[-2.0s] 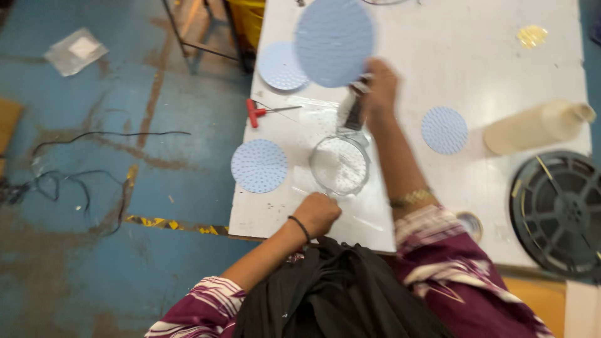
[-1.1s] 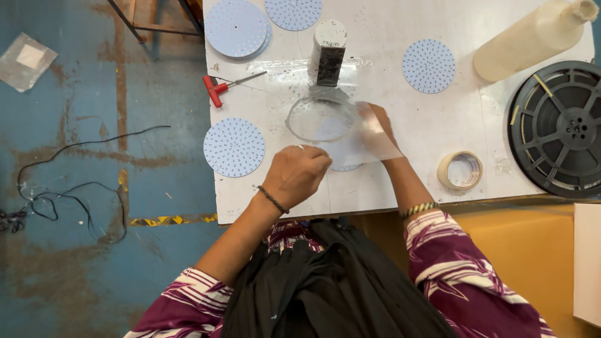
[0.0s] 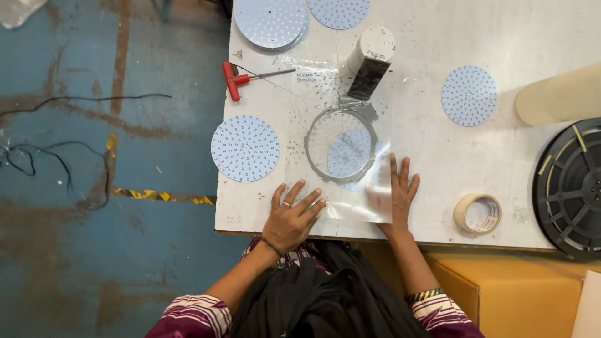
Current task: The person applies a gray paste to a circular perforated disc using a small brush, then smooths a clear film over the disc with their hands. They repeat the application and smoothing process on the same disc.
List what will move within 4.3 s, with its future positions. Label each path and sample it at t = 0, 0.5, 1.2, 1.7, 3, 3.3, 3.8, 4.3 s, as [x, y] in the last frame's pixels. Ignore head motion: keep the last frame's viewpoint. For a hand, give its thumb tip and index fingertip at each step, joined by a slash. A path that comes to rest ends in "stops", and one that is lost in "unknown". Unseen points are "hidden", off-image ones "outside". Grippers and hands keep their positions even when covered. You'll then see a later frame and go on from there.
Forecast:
light blue perforated disc: [353, 155] [347, 149] [344, 150] [342, 149] [339, 149] stops
right hand: [366, 190]/[390, 160] [374, 175]/[384, 146] [377, 172]/[382, 142] [372, 175]/[380, 145] [364, 164]/[371, 138] stops

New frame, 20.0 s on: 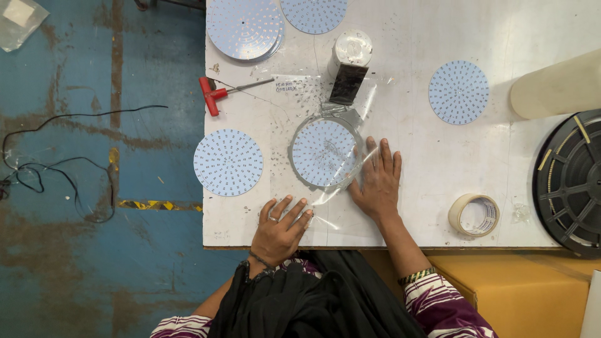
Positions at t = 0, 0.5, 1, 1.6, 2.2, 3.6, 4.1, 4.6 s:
right hand: [351, 177]/[359, 146] [351, 176]/[360, 146] [350, 177]/[361, 148] [351, 178]/[361, 147] [351, 178]/[362, 148] [360, 174]/[374, 145] [395, 172]/[397, 155] [383, 178]/[384, 178]

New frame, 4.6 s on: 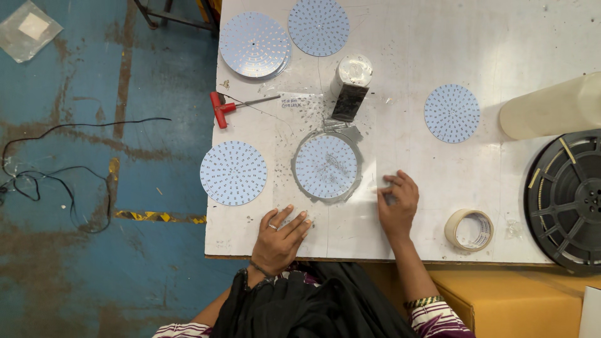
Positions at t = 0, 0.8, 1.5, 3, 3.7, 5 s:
left hand: [304, 234]/[309, 222] [304, 233]/[306, 222] [304, 234]/[307, 221] [307, 234]/[311, 219] [329, 250]/[324, 220] [330, 245]/[325, 216]
right hand: [380, 192]/[381, 192] [357, 180]/[359, 168] [355, 180]/[359, 167] [406, 204]/[406, 191] [396, 213]/[396, 198] [406, 172]/[421, 146]

